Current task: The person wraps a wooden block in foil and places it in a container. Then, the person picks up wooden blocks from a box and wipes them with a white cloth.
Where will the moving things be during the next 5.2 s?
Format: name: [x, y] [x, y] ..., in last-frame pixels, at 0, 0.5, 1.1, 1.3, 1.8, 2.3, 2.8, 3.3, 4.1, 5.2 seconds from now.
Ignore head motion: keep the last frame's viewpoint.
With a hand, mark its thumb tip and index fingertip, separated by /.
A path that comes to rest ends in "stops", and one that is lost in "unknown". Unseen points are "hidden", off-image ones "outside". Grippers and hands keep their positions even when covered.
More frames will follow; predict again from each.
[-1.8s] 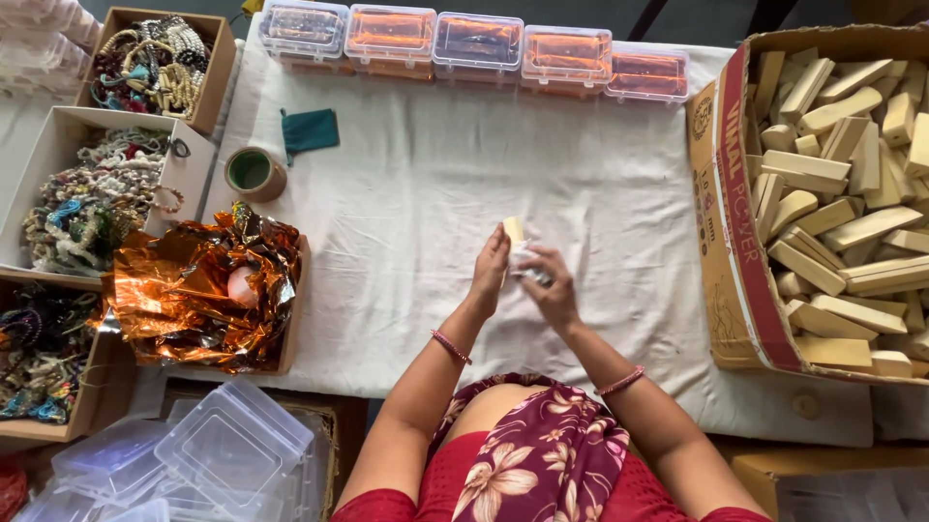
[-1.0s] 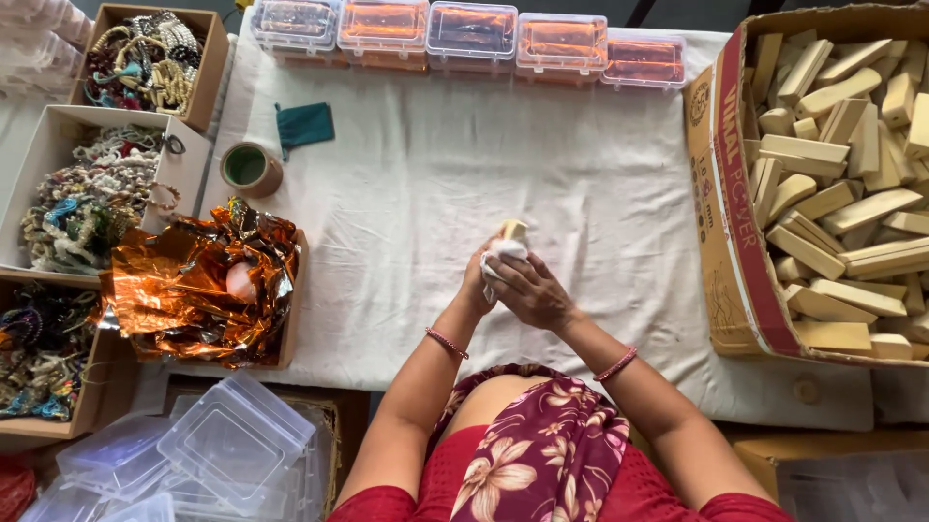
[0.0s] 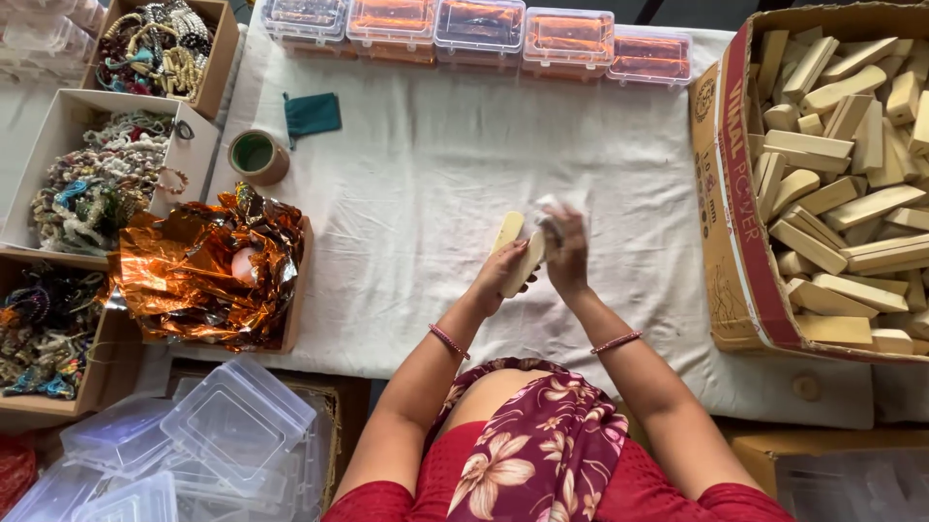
pale wooden block: [524, 264] [504, 259] [517, 233] [509, 268] [536, 235] [520, 253] [516, 258] [534, 240] [515, 264] [535, 259]
white wiping cloth: [549, 219] [505, 247] [511, 248] [525, 239] [525, 250] [537, 242] [536, 241] [514, 251] [529, 235] [511, 255]
left hand: [523, 243]/[535, 247] [492, 234]/[505, 234] [476, 229]/[502, 246] [480, 227]/[508, 245] [493, 232]/[529, 243] [506, 268]/[497, 258] [510, 284]/[498, 238] [513, 284]/[488, 238] [515, 287]/[483, 234] [503, 282]/[476, 236]
right hand: [536, 236]/[536, 223] [525, 251]/[518, 231] [519, 264]/[505, 244] [517, 261]/[510, 241] [525, 279]/[517, 250] [538, 260]/[532, 241] [530, 263]/[533, 239] [513, 262]/[508, 236] [522, 256]/[523, 232] [514, 262]/[503, 247]

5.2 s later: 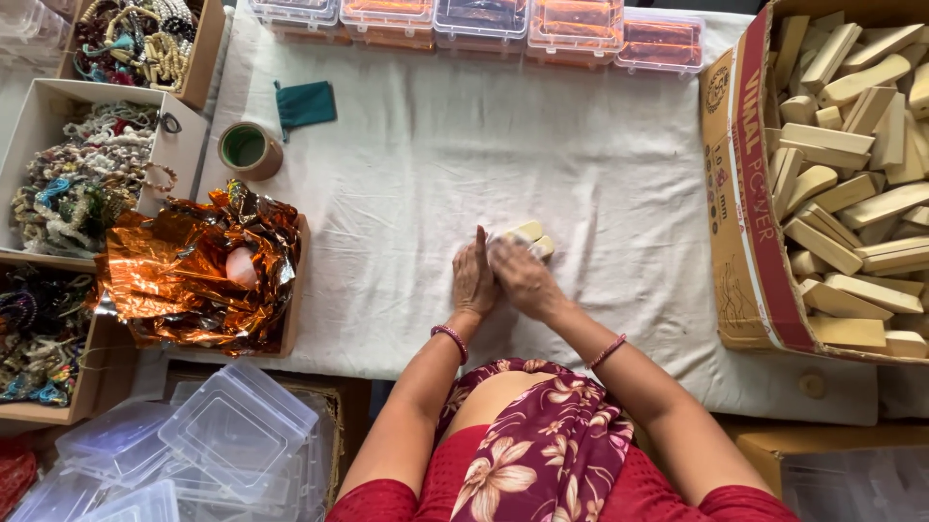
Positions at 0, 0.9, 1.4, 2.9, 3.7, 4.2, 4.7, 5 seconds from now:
pale wooden block: [534, 251] [510, 259] [523, 256] [521, 262] [521, 256] [532, 253] [520, 257] [513, 260]
white wiping cloth: [509, 246] [541, 235] [567, 234] [546, 241] [551, 232] [511, 250] [519, 250] [521, 245]
left hand: [501, 274]/[474, 228] [501, 277]/[478, 227] [506, 276]/[490, 229] [525, 283]/[501, 230] [520, 282]/[494, 229] [483, 254]/[485, 226] [510, 282]/[481, 218] [491, 255]/[483, 222]
right hand: [513, 253]/[501, 238] [514, 254]/[512, 227] [563, 236]/[561, 227] [550, 263]/[549, 238] [559, 244]/[550, 216] [494, 281]/[487, 263] [498, 286]/[494, 250] [489, 285]/[491, 241]

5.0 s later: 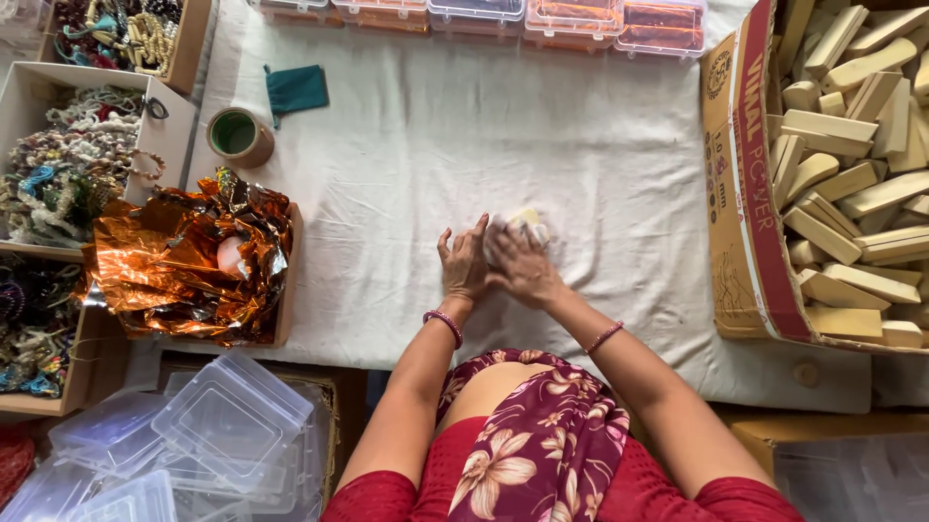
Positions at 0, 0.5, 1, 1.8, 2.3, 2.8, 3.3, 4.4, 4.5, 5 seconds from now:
pale wooden block: [520, 222] [519, 226] [500, 235] [509, 231] [500, 230] [497, 242] [521, 226] [506, 239] [499, 238] [508, 229]
pale wooden block: [511, 253] [499, 257] [506, 256] [508, 256] [512, 255] [505, 260] [535, 241] [511, 259] stops
white wiping cloth: [520, 238] [520, 235] [534, 210] [530, 238] [522, 211] [527, 233] [519, 239] [544, 233] [531, 225] [524, 230]
left hand: [489, 248]/[481, 214] [514, 281]/[476, 213] [514, 270]/[481, 215] [510, 275]/[480, 217] [513, 273]/[479, 218] [512, 274]/[478, 220] [490, 274]/[478, 220] [509, 276]/[481, 220] stops
right hand: [487, 278]/[489, 233] [498, 266]/[497, 228] [507, 238]/[523, 202] [526, 253]/[522, 234] [529, 224]/[526, 200] [508, 235]/[505, 222] [485, 270]/[487, 233] [523, 254]/[520, 233] [502, 251]/[503, 223] [496, 259]/[498, 228]

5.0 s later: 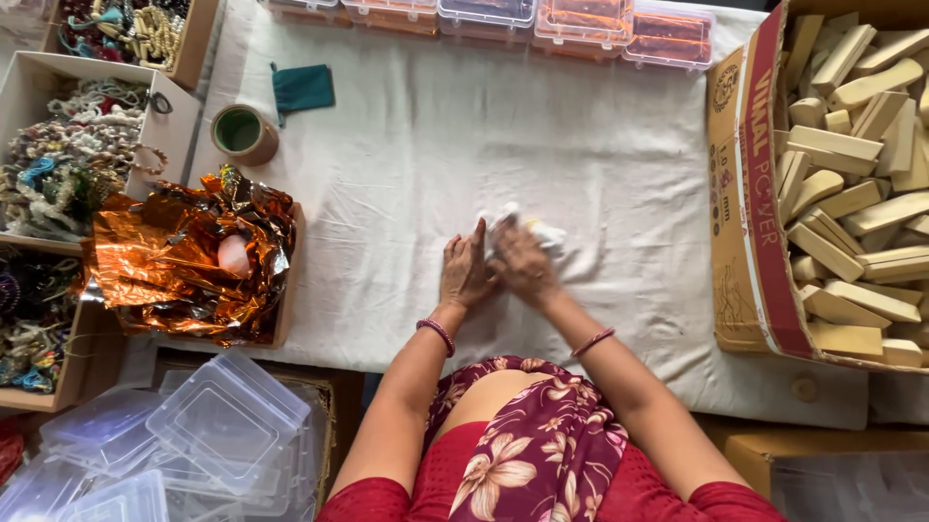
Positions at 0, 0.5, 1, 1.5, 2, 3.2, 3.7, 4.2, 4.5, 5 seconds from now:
pale wooden block: [505, 258] [509, 257] [513, 256] [501, 257] [516, 247] [524, 247] [512, 253] [536, 243] [531, 244] [517, 261]
white wiping cloth: [523, 232] [522, 244] [545, 234] [516, 213] [562, 243] [544, 236] [531, 240] [529, 255] [518, 248] [528, 241]
left hand: [505, 276]/[476, 221] [499, 275]/[475, 220] [508, 275]/[476, 217] [508, 271]/[477, 215] [488, 271]/[480, 226] [513, 242]/[526, 240] [508, 269]/[494, 228] [519, 254]/[526, 253] [499, 251]/[512, 261] [502, 255]/[514, 267]
right hand: [494, 260]/[497, 229] [496, 261]/[486, 245] [548, 253]/[543, 245] [498, 246]/[503, 209] [568, 266]/[560, 246] [547, 252]/[544, 229] [536, 262]/[527, 240] [532, 282]/[529, 252] [541, 268]/[518, 249] [549, 258]/[523, 239]

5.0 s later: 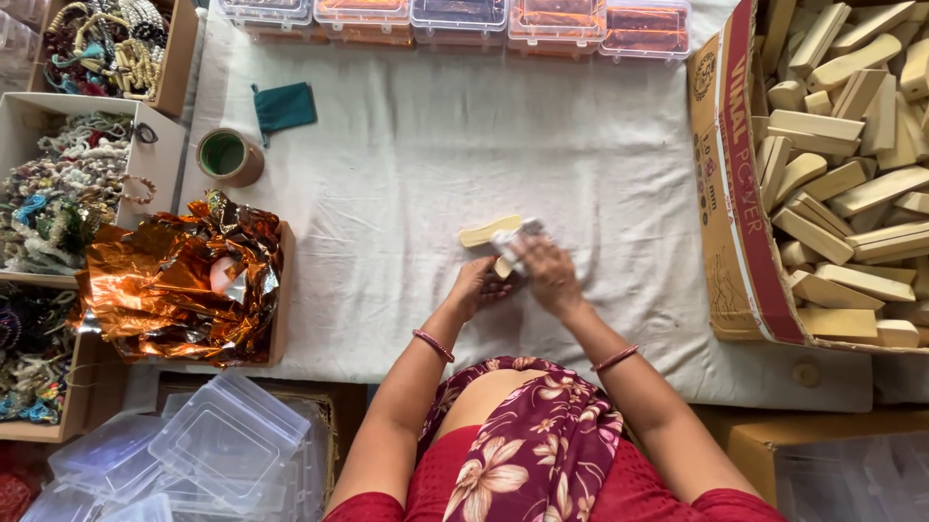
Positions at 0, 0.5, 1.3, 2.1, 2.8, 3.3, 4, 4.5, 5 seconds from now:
pale wooden block: [508, 262] [518, 261] [533, 253] [521, 246] [514, 246] [520, 232] [523, 240] [526, 250] [526, 250]
white wiping cloth: [517, 242] [546, 233] [552, 240] [540, 249] [544, 223] [502, 235] [533, 215] [504, 251] [496, 270]
left hand: [493, 257]/[506, 268] [513, 283]/[506, 241] [519, 257]/[527, 258] [528, 281]/[519, 244] [512, 277]/[499, 254] [502, 270]/[492, 252] [556, 282]/[549, 228] outside outside
right hand: [538, 258]/[511, 240] [555, 249]/[540, 226] [563, 271]/[544, 252] [547, 275]/[528, 259] [545, 251]/[529, 227] [491, 273]/[489, 238] [491, 283]/[518, 225] [494, 268]/[503, 252] [486, 283]/[496, 261]

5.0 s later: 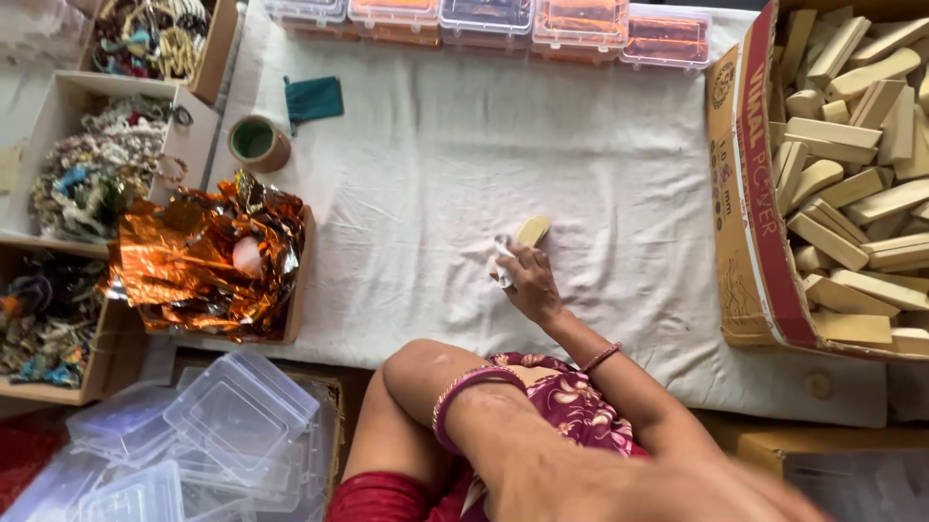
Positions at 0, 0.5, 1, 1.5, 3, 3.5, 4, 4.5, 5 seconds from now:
pale wooden block: hidden hidden hidden [534, 212] [570, 193] [539, 224] [539, 224] [539, 224] hidden
pale wooden block: [527, 238] [527, 238] [527, 238] [510, 244] [494, 235] [501, 246] [518, 227] [519, 251] [519, 263]
white wiping cloth: [502, 262] [519, 244] [516, 237] [514, 238] [544, 221] [523, 213] [570, 204] [553, 229] [515, 244]
left hand: outside outside [517, 277]/[528, 222] [510, 266]/[504, 236] [485, 232]/[504, 239] [492, 238]/[504, 244] [520, 230]/[525, 236] [511, 244]/[531, 259] [515, 242]/[526, 233]
right hand: [492, 275]/[502, 253] [492, 276]/[511, 242] [514, 277]/[510, 244] [530, 257]/[516, 238] [559, 215]/[539, 202] [500, 239]/[502, 220] [584, 195]/[572, 201] [551, 235]/[555, 226] [517, 250]/[526, 231]

